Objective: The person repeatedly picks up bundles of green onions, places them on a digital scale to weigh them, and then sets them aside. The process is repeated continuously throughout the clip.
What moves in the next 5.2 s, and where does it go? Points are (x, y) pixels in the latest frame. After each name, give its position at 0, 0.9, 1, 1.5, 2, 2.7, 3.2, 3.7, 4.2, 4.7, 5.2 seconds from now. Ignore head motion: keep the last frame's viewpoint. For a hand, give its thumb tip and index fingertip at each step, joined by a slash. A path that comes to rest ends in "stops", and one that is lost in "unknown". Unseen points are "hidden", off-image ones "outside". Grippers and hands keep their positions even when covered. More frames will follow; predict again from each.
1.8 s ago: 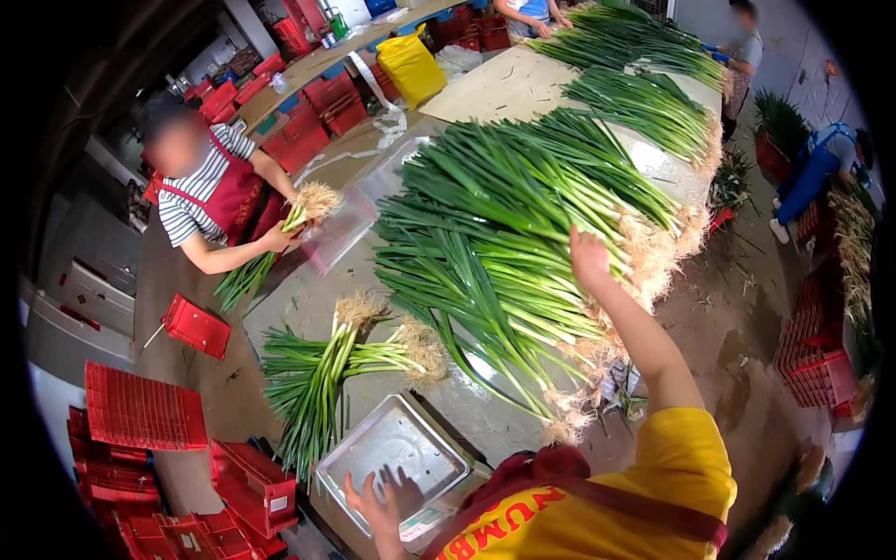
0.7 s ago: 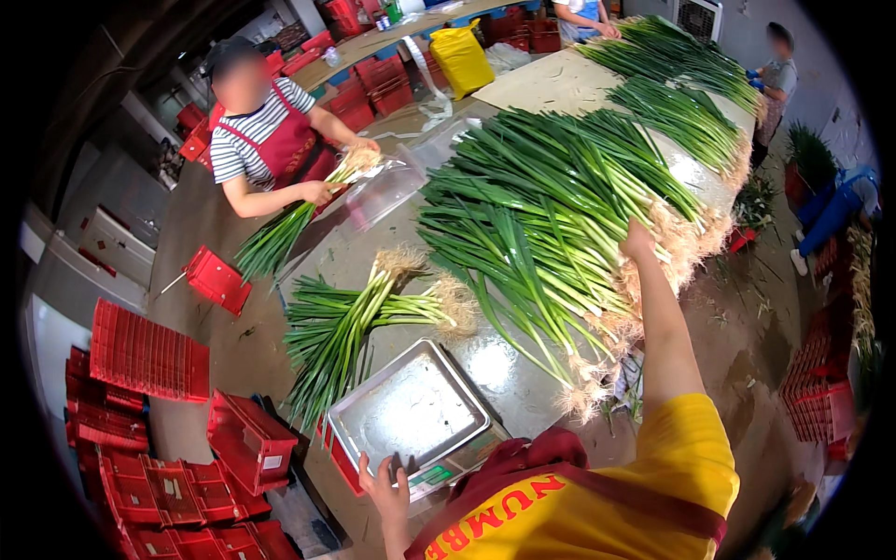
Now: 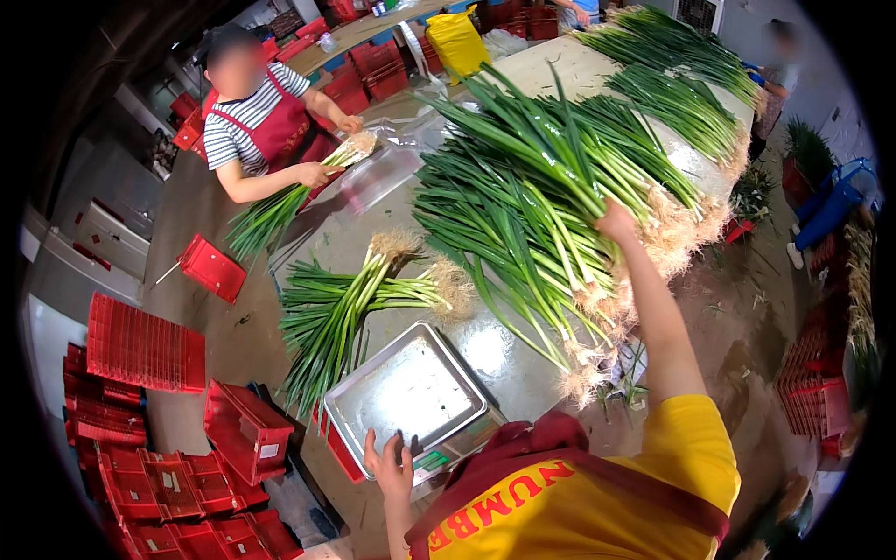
bunch of green onions: (557, 161) (460, 249) (415, 273) (395, 413) (400, 403) stops
single green onion: hidden hidden hidden hidden hidden hidden hidden hidden hidden (512, 267) (444, 344)
left hand: (406, 453)/(396, 440) (424, 442)/(419, 428) (441, 430)/(436, 412) (434, 411)/(425, 389) (431, 414)/(420, 385) (433, 424)/(414, 390) (429, 432)/(407, 409) (431, 438)/(414, 417) (432, 440)/(421, 421) (430, 446)/(421, 432) (402, 432)/(389, 420)
right hand: (598, 226)/(605, 204) (507, 336)/(509, 291) (492, 352)/(486, 309) (469, 393)/(451, 366) (491, 341)/(490, 333) (554, 309)/(556, 297) (566, 302)/(570, 290) (540, 315)/(540, 302) (588, 270)/(593, 245) (561, 297)/(563, 299) (483, 407)/(470, 398)

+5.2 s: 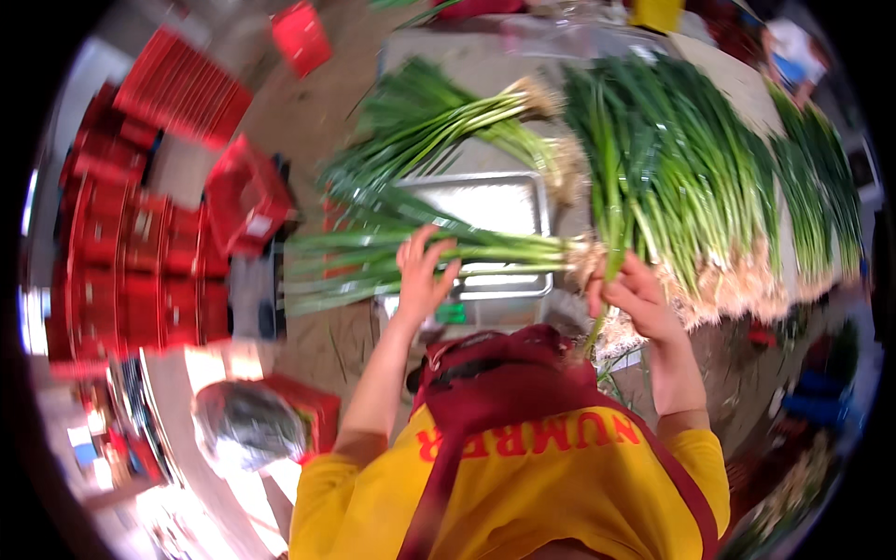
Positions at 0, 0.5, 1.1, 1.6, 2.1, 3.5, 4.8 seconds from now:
bunch of green onions: (441, 255) (441, 255) (441, 255) (441, 255) (435, 237) (436, 243) (434, 105)
single green onion: (610, 196) (428, 200) (447, 197) (485, 200) (478, 208) hidden hidden
left hand: (455, 262)/(450, 242) (381, 270)/(372, 258) (379, 243)/(396, 247) (366, 230)/(365, 228) (480, 227)/(465, 206) (480, 246)/(502, 220) (452, 129)/(474, 113)
right hand: (605, 280)/(593, 265) (518, 226)/(510, 219) (525, 226)/(525, 222) (574, 227)/(574, 215) (560, 233)/(554, 221) (626, 240)/(616, 229) (575, 252)/(588, 230)

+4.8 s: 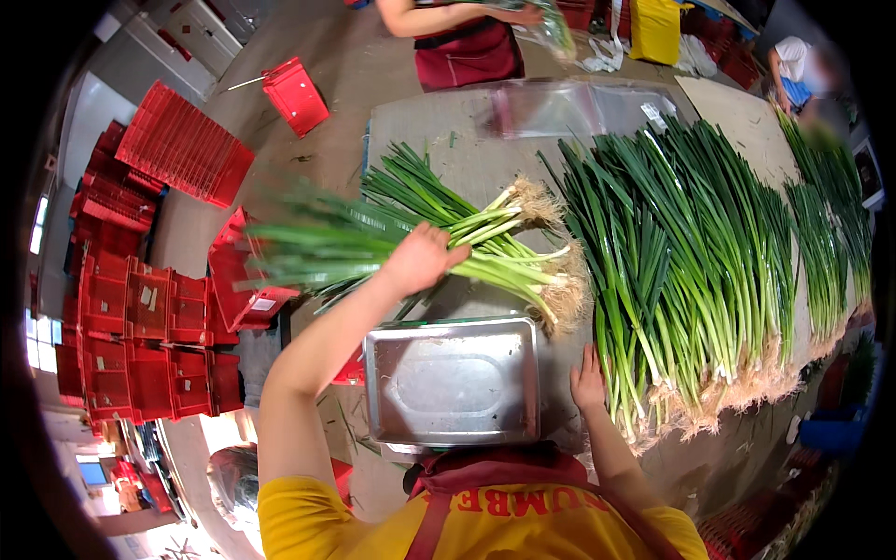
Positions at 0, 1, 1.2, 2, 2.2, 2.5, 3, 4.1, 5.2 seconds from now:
bunch of green onions: (413, 256) (481, 122) stops
bunch of green onions: hidden hidden hidden (625, 317) (627, 318) (627, 318) (620, 331) (618, 315) (647, 313)
left hand: (439, 267)/(462, 248) (458, 325)/(451, 286) (445, 353)/(428, 317) (464, 409)/(467, 392) (465, 414)/(470, 399) (465, 420)/(470, 406) (462, 425)/(465, 412) (472, 427)/(476, 416) (471, 429)/(476, 420)
right hand: (574, 370)/(589, 345) (572, 369)/(588, 344) (574, 365)/(589, 342) (615, 379)/(623, 367) (632, 360)/(647, 344) (632, 371)/(644, 354) (604, 396)/(630, 373) (588, 397)/(613, 372) (639, 387)/(654, 366)

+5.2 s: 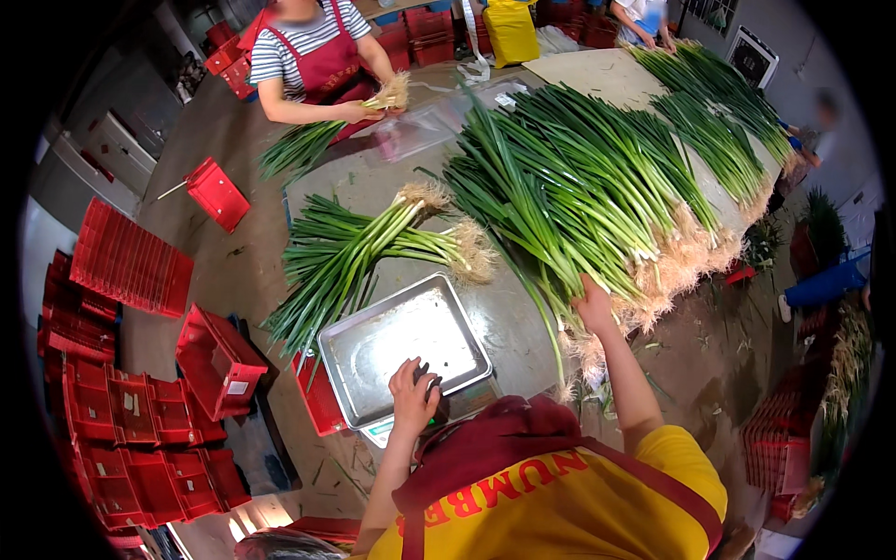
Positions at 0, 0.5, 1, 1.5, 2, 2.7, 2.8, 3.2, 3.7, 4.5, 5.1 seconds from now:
bunch of green onions: (546, 238) (533, 254) (529, 260) (533, 276) (543, 288) (564, 279) (548, 277) (548, 297) (507, 301) (457, 252) (480, 285)
left hand: (435, 390)/(434, 378) (437, 391)/(436, 378) (437, 393)/(435, 381) (452, 382)/(450, 371) (526, 352)/(532, 354) (528, 352)/(533, 356) (535, 356)/(541, 359) (530, 370)/(514, 360) (541, 331)/(523, 320) (492, 287)/(492, 280) (516, 302)/(522, 306)
right hand: (573, 302)/(577, 279) (547, 315)/(564, 282) (548, 312)/(556, 284) (548, 336)/(542, 318) (549, 341)/(544, 331) (570, 338)/(566, 317) (557, 342)/(554, 324) (557, 355)/(550, 332) (536, 367)/(539, 338) (594, 348)/(561, 352) (549, 375)/(564, 341)

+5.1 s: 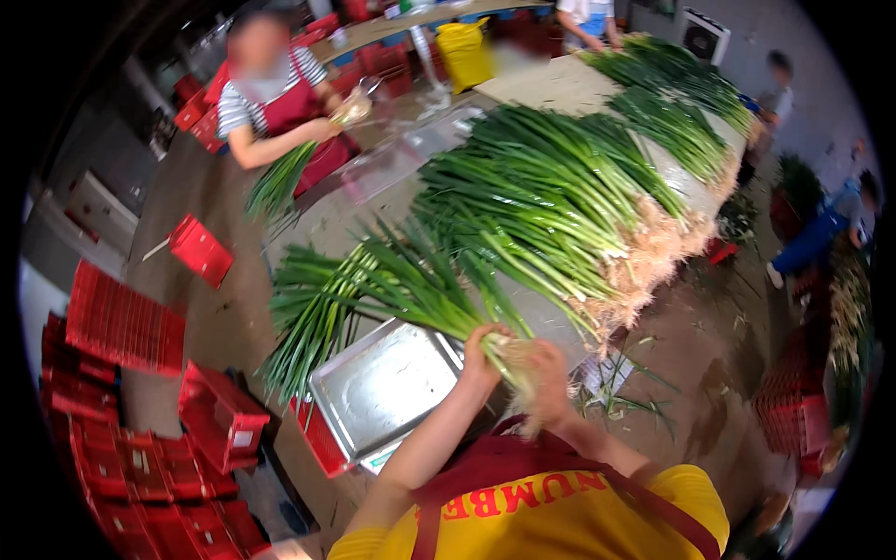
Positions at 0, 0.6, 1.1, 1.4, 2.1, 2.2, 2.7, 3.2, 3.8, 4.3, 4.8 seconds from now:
bunch of green onions: (448, 311) (388, 204) (467, 300) (455, 305) (476, 319) (475, 319) (468, 310) (458, 316) (468, 321) (490, 320) (386, 356)
single green onion: hidden hidden hidden (532, 239) (518, 304) (522, 301) (535, 284) (535, 302) (535, 302) (535, 302) hidden
single green onion: hidden hidden hidden hidden hidden hidden hidden (548, 217) (496, 292) hidden hidden
left hand: (486, 322)/(494, 324) (386, 228)/(398, 223) (490, 334)/(490, 329) (481, 342)/(489, 333) (499, 348)/(505, 348) (501, 348)/(504, 348) (497, 337)/(499, 337) (493, 350)/(498, 349) (495, 347)/(504, 346) (522, 347)/(507, 344) (341, 378)/(358, 341)
right hand: (527, 386)/(536, 352) (563, 327)/(566, 313) (587, 239)/(594, 222) (564, 271)/(573, 265) (514, 360)/(518, 355) (518, 362)/(523, 356) (550, 339)/(551, 323) (585, 255)/(587, 239) (517, 342)/(518, 331) (520, 382)/(512, 349) (506, 414)/(460, 361)

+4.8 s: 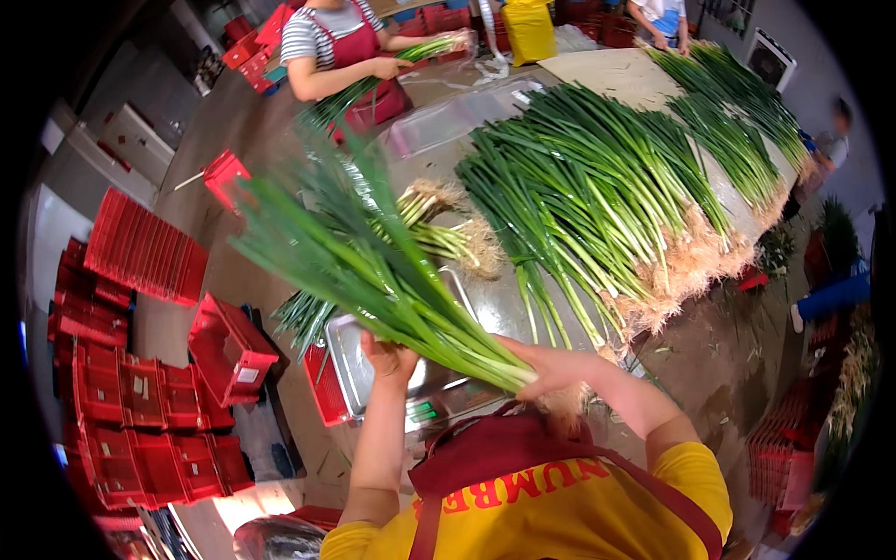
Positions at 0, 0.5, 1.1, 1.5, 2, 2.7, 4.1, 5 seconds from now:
bunch of green onions: (413, 315) (389, 358) stops
left hand: (362, 330)/(387, 294) (397, 388)/(397, 386) (414, 370)/(396, 341) (417, 381)/(400, 333) (420, 376)/(401, 336) (410, 399)/(383, 369) (377, 438)/(357, 429) (420, 365)/(411, 330)
right hand: (522, 397)/(487, 334) (459, 353)/(437, 324) (538, 267)/(535, 260) (550, 312)/(544, 306) (549, 314)/(560, 298) (569, 292)/(567, 289) (573, 307)/(581, 286) (498, 313)/(503, 281)

